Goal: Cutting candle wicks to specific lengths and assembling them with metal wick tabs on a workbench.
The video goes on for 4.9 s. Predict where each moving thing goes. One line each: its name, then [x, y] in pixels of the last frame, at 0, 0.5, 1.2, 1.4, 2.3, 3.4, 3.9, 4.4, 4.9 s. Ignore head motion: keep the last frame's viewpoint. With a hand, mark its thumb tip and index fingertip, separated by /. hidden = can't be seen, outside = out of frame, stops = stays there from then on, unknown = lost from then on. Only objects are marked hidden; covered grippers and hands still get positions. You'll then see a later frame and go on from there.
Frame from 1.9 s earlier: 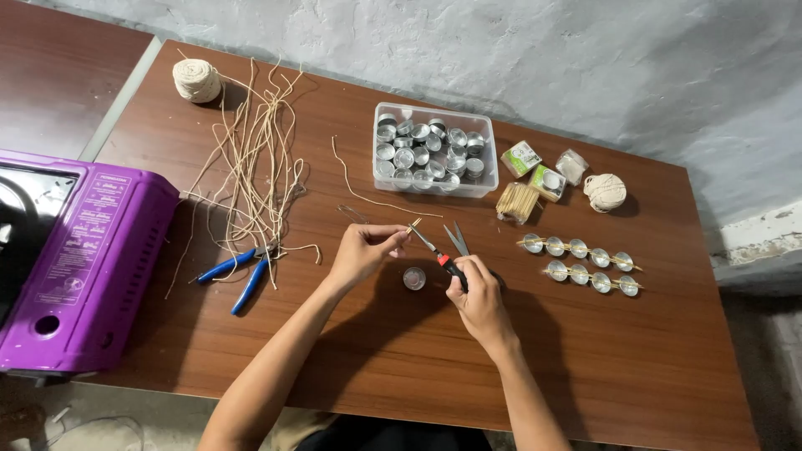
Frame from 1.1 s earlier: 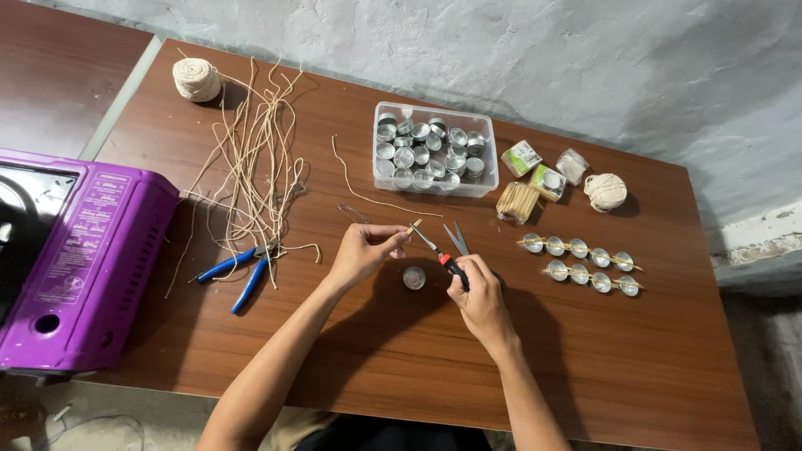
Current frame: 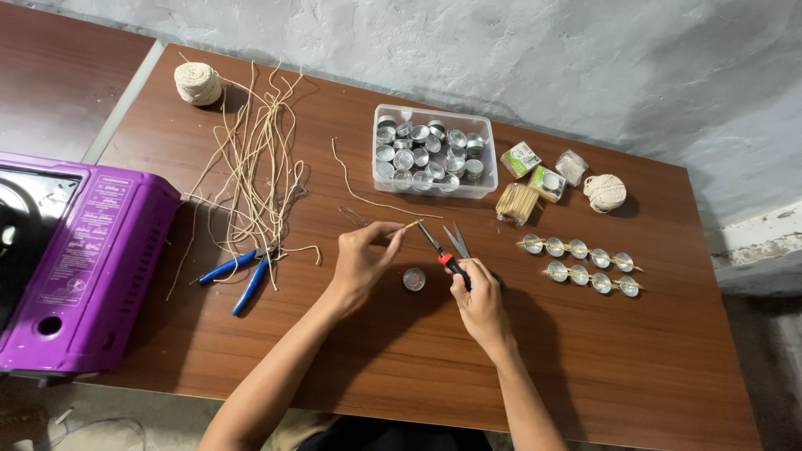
red-handled needle-nose pliers: [447, 261] [443, 260] [440, 260] [441, 259] [439, 261] [442, 261] [469, 263] [413, 288] [344, 314]
wooden toothpick wick holder: [410, 225] [413, 226] [412, 226] [413, 226] [413, 225] [407, 223] [397, 247] stops
left hand: [404, 235]/[406, 228] [408, 232]/[410, 232] [409, 230]/[409, 233] [408, 232]/[409, 234] [408, 231]/[407, 233] [404, 227]/[403, 227] [392, 252]/[379, 248] [418, 297]/[406, 277] [369, 304]/[361, 310]
right hand: [457, 271]/[450, 277] [452, 272]/[446, 279] [452, 272]/[449, 277] [452, 273]/[449, 277] [451, 273]/[448, 277] [455, 272]/[452, 277] [482, 266]/[471, 278] [423, 293]/[411, 298] [365, 330]/[374, 326]

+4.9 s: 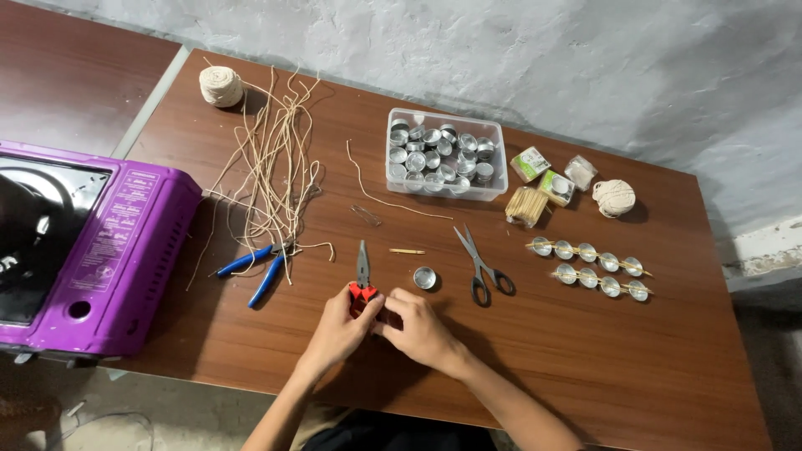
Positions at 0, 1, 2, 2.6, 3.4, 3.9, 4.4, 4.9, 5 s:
red-handled needle-nose pliers: [363, 292] [371, 251] stops
black-handled scissors: [479, 263] [492, 265] [460, 247] [462, 245] [477, 249] [477, 253] [470, 249] stops
wooden toothpick wick holder: [406, 251] [406, 251] [406, 251] [406, 251] [406, 251] [410, 251] [419, 230] stops
short piece of wick: hidden hidden hidden hidden [477, 216] [477, 216] [477, 216] [459, 230] [449, 243]
left hand: [380, 299]/[371, 305] [409, 232]/[410, 217] [443, 225]/[441, 227] [441, 228]/[444, 231] [426, 217]/[427, 215] [406, 262]/[405, 243] [415, 238]/[416, 231] [423, 231]/[421, 209] [423, 229]/[419, 208]
right hand: [375, 323]/[384, 320] [491, 291]/[500, 273] [447, 263]/[445, 260] [444, 261]/[441, 261] [472, 286]/[475, 257] [473, 283]/[476, 262] [478, 224]/[482, 215] [462, 240]/[463, 233] [453, 251]/[452, 236]

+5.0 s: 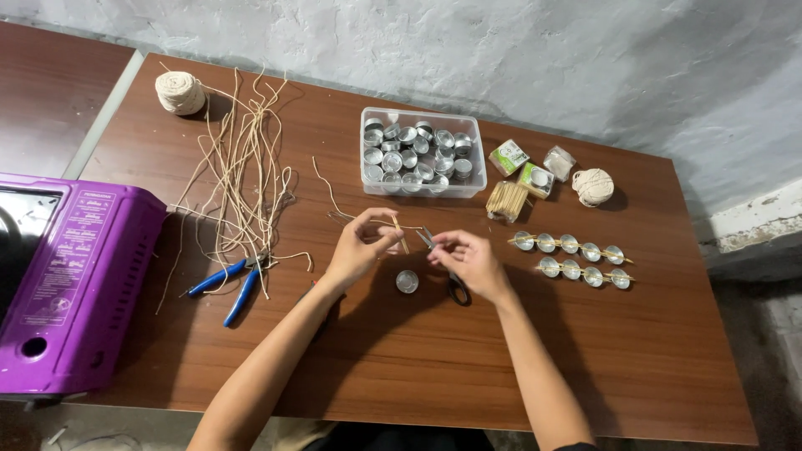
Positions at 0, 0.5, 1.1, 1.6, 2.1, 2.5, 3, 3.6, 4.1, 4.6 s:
wooden toothpick wick holder: [401, 234] [415, 250] [426, 252] [432, 257] [430, 258] [430, 257] [429, 255] [427, 256] stops
left hand: [402, 235]/[397, 213] [410, 239]/[405, 230] [415, 247]/[408, 247] [422, 258]/[419, 257] [426, 258]/[423, 254] [426, 260]/[419, 253] [427, 258]/[420, 253] [422, 257]/[422, 253] [421, 263]/[413, 250] [416, 260]/[393, 243]
right hand: [435, 255]/[433, 239] [422, 263]/[419, 249] [439, 258]/[436, 260] [439, 259]/[440, 259] [432, 257]/[433, 259] [436, 257]/[433, 254] [435, 254]/[433, 251] [434, 254]/[431, 252] [431, 255]/[426, 253] [428, 256]/[425, 254]

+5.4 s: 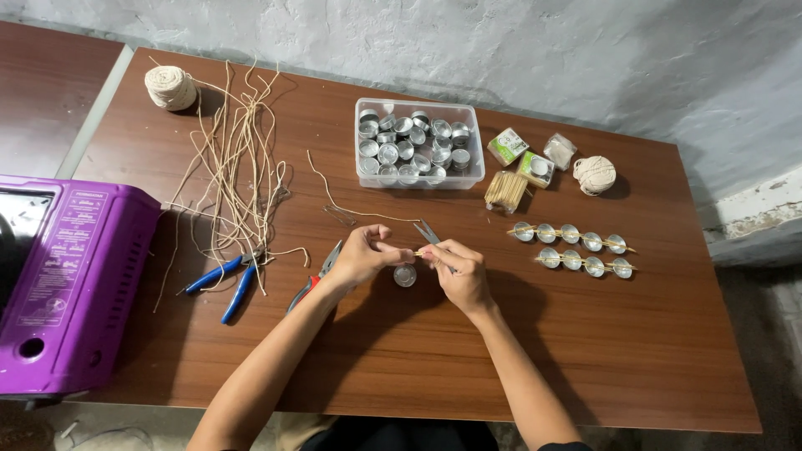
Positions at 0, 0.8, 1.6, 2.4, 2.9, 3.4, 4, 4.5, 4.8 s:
wooden toothpick wick holder: [416, 254] [408, 269] stops
short piece of wick: [416, 254] [406, 271] stops
left hand: [415, 256]/[392, 240] [396, 271]/[388, 253] [393, 278]/[381, 257] [389, 277]/[385, 261] [388, 279]/[385, 264] [389, 279]/[386, 264] [388, 270]/[381, 262] [373, 266]/[367, 265] [372, 267]/[367, 265]
right hand: [422, 251]/[417, 248] [418, 274]/[414, 272] [419, 274]/[412, 275] [418, 276]/[413, 274] [418, 277]/[414, 274] [418, 277]/[413, 275] [416, 285]/[415, 268] [404, 294]/[407, 263] [404, 290]/[407, 265]

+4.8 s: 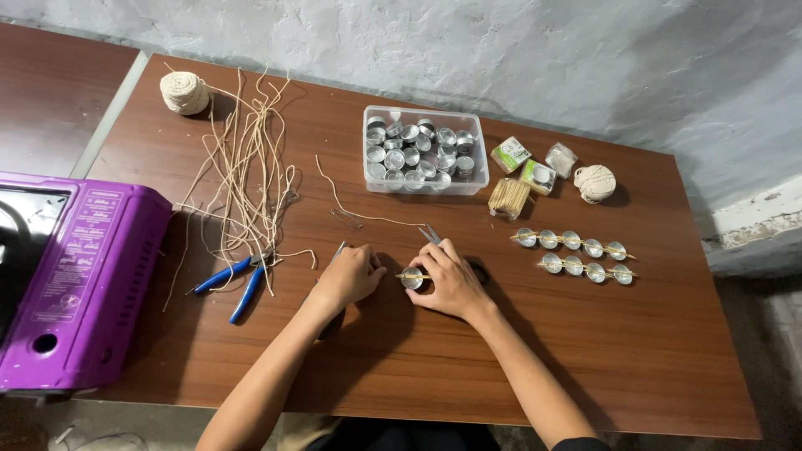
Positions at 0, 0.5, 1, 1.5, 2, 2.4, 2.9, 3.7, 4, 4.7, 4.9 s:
wooden toothpick wick holder: [412, 277] [475, 261] [521, 256] [528, 258] [530, 258] [529, 259] hidden hidden [527, 261] stops
aluminium tealight cup: [411, 278] [474, 263] [518, 258] [526, 260] stops
aluminium tealight cup: hidden [465, 165] [465, 165] [465, 165] [465, 165] [465, 165] [465, 165] [462, 164] [413, 245] [408, 262] [408, 262]
short piece of wick: [411, 277] [474, 262] [518, 257] [525, 259] [527, 260] [526, 260] hidden hidden hidden hidden hidden
left hand: [379, 270]/[374, 268] [380, 270]/[374, 267] [381, 271]/[375, 268] [382, 271]/[375, 267] [382, 272]/[374, 268] [381, 272]/[373, 267] [380, 272]/[373, 269] [380, 272]/[372, 270] [381, 272]/[373, 270] [334, 225]/[342, 216] [339, 224]/[337, 216]
right hand: [411, 293]/[414, 268] [473, 276]/[475, 255] [515, 274]/[520, 249] [521, 275]/[526, 252] [523, 276]/[527, 252] [524, 278]/[527, 252] [518, 262]/[523, 237] [455, 172]/[457, 170] [415, 259]/[417, 258] [437, 269]/[440, 252] [436, 269]/[438, 253]

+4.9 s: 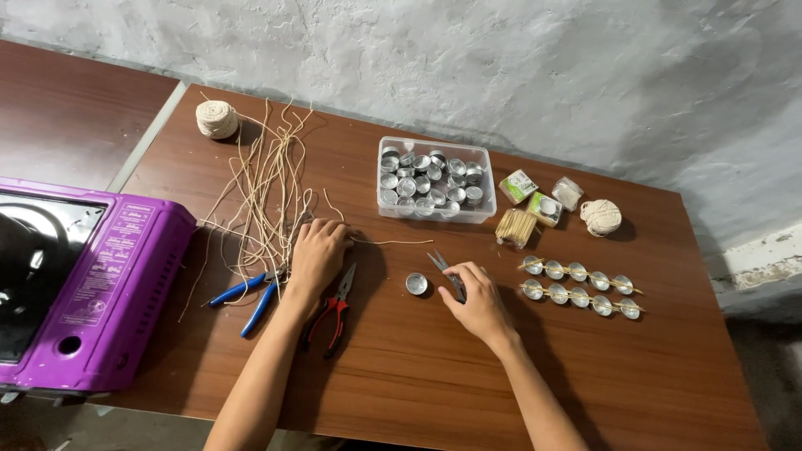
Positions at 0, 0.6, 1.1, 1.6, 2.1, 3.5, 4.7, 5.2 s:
black-handled scissors: [455, 279] [455, 279] [455, 279] [455, 279] [455, 279] [455, 279] [459, 287] [470, 299]
thin metal wire clip: [352, 237] [402, 256] [400, 264] [407, 261] [408, 261] [415, 262] [408, 260] [406, 260]
left hand: [351, 243]/[349, 236] [395, 258]/[400, 250] [401, 256]/[397, 249] [403, 256]/[406, 249] [409, 262]/[407, 245] [409, 269]/[408, 257] [401, 262]/[402, 253] [401, 262]/[401, 252]
right hand: [442, 290]/[445, 274] [412, 262]/[409, 257] [400, 270]/[401, 262] [415, 256]/[414, 253] [410, 262]/[410, 256] [422, 253]/[422, 252] [460, 317]/[465, 287] [478, 323]/[482, 298]

